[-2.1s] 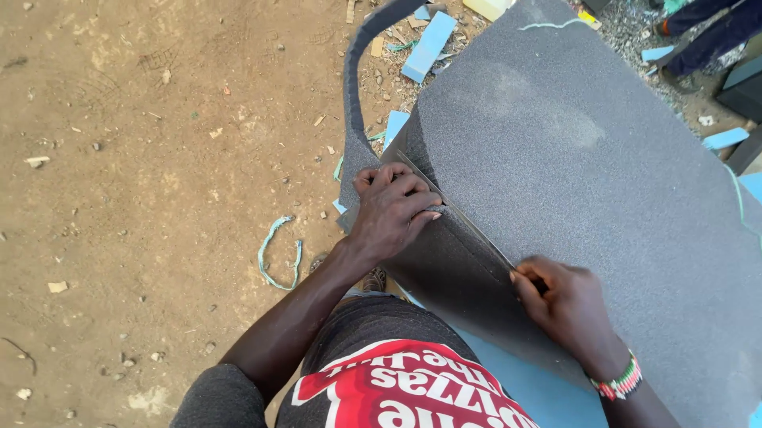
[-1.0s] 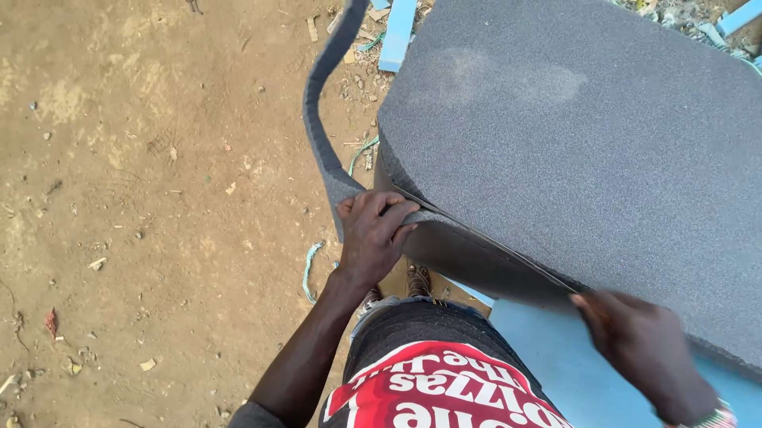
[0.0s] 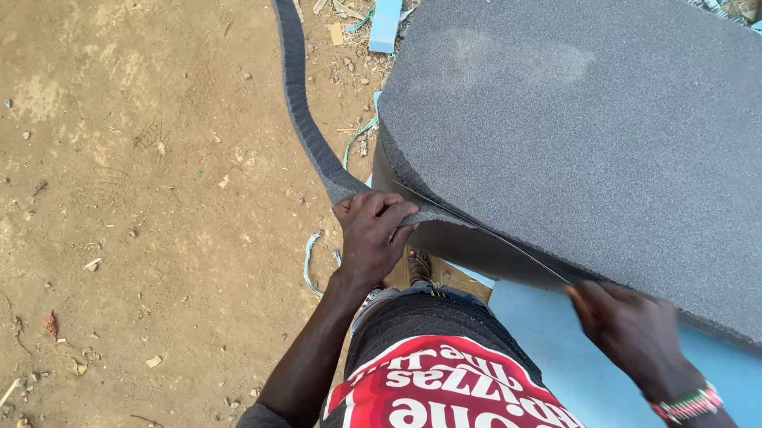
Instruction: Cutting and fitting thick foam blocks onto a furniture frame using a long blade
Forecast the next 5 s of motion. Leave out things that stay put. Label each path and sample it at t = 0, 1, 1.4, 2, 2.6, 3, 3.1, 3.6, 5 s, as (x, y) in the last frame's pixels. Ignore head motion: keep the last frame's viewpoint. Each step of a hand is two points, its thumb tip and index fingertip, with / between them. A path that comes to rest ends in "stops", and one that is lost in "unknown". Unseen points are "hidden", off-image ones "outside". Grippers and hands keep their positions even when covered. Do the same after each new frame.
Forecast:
long metal blade: (494, 235) (485, 233) (498, 238) (507, 161) (428, 50) (464, 29) outside (382, 64) (381, 108)
long dark grey foam strip: (329, 166) (321, 174) (325, 180) (308, 195) (283, 157) stops
left hand: (417, 221)/(416, 209) (407, 230)/(412, 217) (401, 236)/(408, 222) (386, 237)/(360, 202) (486, 247)/(406, 173) (378, 146)/(378, 136) (367, 135)/(370, 130) (365, 101)/(367, 114) (382, 106)/(376, 115)
right hand: (569, 292)/(583, 305) (551, 286)/(570, 298) (567, 297)/(583, 306) (607, 268)/(588, 259) (472, 106)/(467, 108) (482, 88)/(469, 83) (471, 76)/(461, 61) (376, 159)/(380, 174) (362, 196)/(358, 217)

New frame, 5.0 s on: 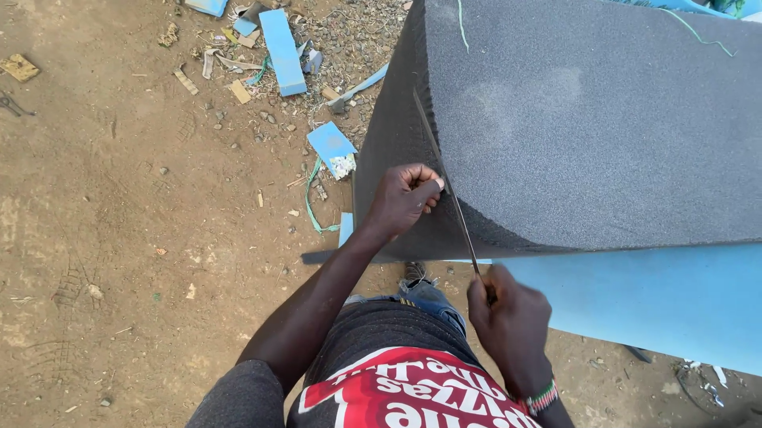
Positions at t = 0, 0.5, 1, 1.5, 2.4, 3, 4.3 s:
long metal blade: (449, 188) (448, 183) (449, 200) (445, 196) (444, 224) (450, 160) (440, 165)
left hand: (441, 183)/(439, 193) (447, 175)/(440, 177) (436, 179)/(434, 179) (428, 175)/(425, 177) (391, 182)/(394, 179) (449, 193)/(449, 185) (444, 195)/(441, 188)
right hand: (476, 278)/(484, 299) (469, 270)/(466, 224) (476, 306)/(465, 256) (466, 301)/(462, 253) (480, 334)/(477, 290) (471, 247)/(480, 254) (470, 249)/(478, 267)

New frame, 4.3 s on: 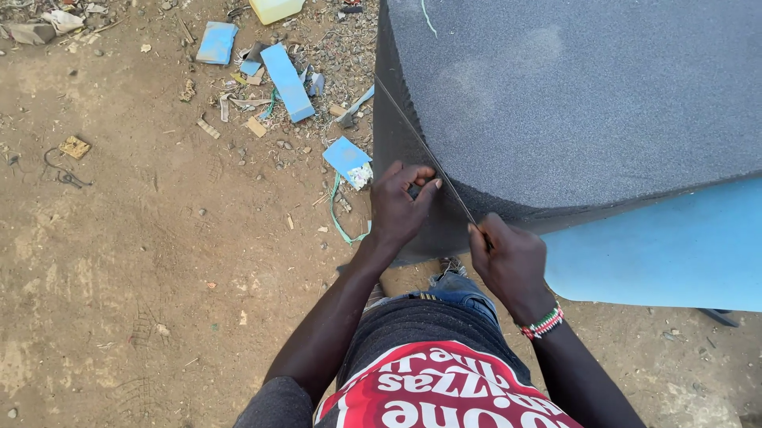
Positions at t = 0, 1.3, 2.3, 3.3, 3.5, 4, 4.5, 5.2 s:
long metal blade: (427, 153) (428, 169) (469, 119) (539, 138) (550, 85) (576, 143) (525, 114) outside
left hand: (437, 181)/(433, 175) (437, 202)/(431, 216) (499, 193)/(511, 163) (399, 218)/(399, 226) (394, 217)/(399, 206) (413, 195)/(426, 195) (389, 135)/(391, 126) (386, 96)/(382, 103)
right hand: (473, 229)/(484, 245) (473, 246)/(482, 261) (498, 202)/(524, 179) (553, 212)/(537, 202) (529, 203)/(523, 193) (540, 214)/(547, 209) (462, 219)/(462, 218) (433, 37)/(467, 42)

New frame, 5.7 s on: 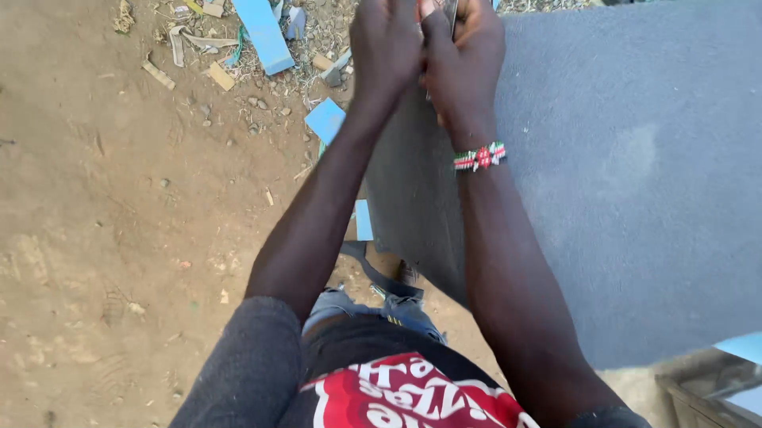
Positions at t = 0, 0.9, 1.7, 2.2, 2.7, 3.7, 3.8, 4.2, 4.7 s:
long metal blade: (454, 14) outside outside outside outside (761, 292) (761, 292) (750, 291) (728, 289)
left hand: outside/(406, 16) (450, 18)/(455, 14) (543, 57)/(473, 55) (527, 24)/(464, 1) outside outside outside stops
right hand: (434, 4)/(441, 28) (443, 22)/(438, 33) (761, 93)/(720, 109) outside/(758, 345) (707, 424)/(699, 409) (731, 327)/(722, 297) (733, 327)/(724, 296) (724, 323)/(719, 294) (700, 330)/(692, 297)

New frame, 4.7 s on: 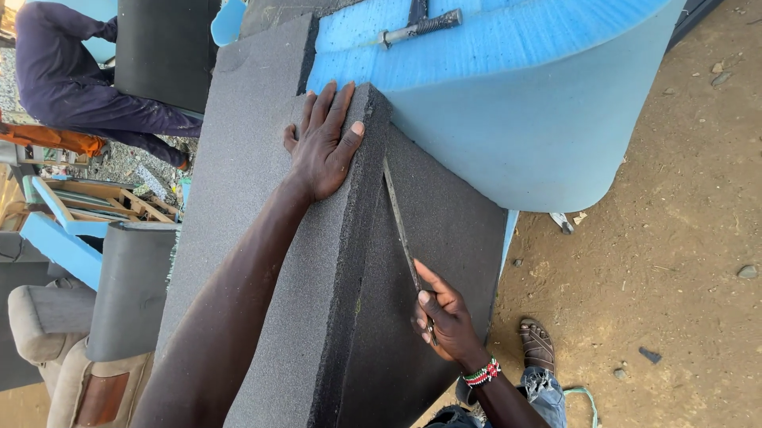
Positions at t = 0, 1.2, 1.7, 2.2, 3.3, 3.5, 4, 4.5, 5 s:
long metal blade: (402, 238) (434, 320) (386, 263) (386, 244) (383, 230) (382, 234) (388, 225) (392, 221) (394, 206)
right hand: (420, 297)/(416, 261) (462, 401)/(457, 366) (393, 333)/(394, 293) (388, 293)/(392, 260) (386, 270)/(389, 238) (389, 286)/(389, 253) (397, 277)/(397, 244) (401, 260)/(402, 233) (403, 240)/(405, 211)

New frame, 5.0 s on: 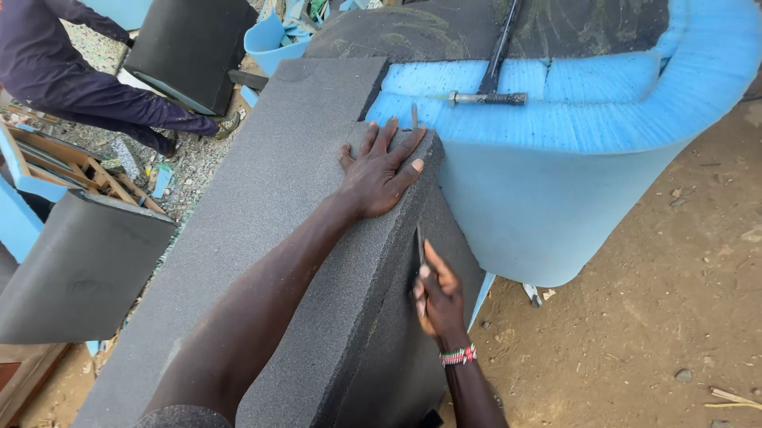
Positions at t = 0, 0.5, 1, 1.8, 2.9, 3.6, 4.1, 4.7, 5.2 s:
long metal blade: (420, 238) (419, 241) (419, 243) (415, 235) (412, 252) (408, 282) (408, 260) (402, 279) (396, 304)
left hand: (421, 159)/(423, 126) (412, 155)/(398, 119) (410, 155)/(401, 127) (415, 161)/(396, 124) (376, 207)/(368, 176) stops
right hand: (423, 271)/(429, 244) (421, 270)/(425, 243) (423, 269)/(426, 240) (414, 267)/(418, 234) (418, 281)/(407, 291) (410, 345)/(399, 359) (415, 287)/(404, 301) (403, 321)/(397, 336) (392, 373)/(385, 389)

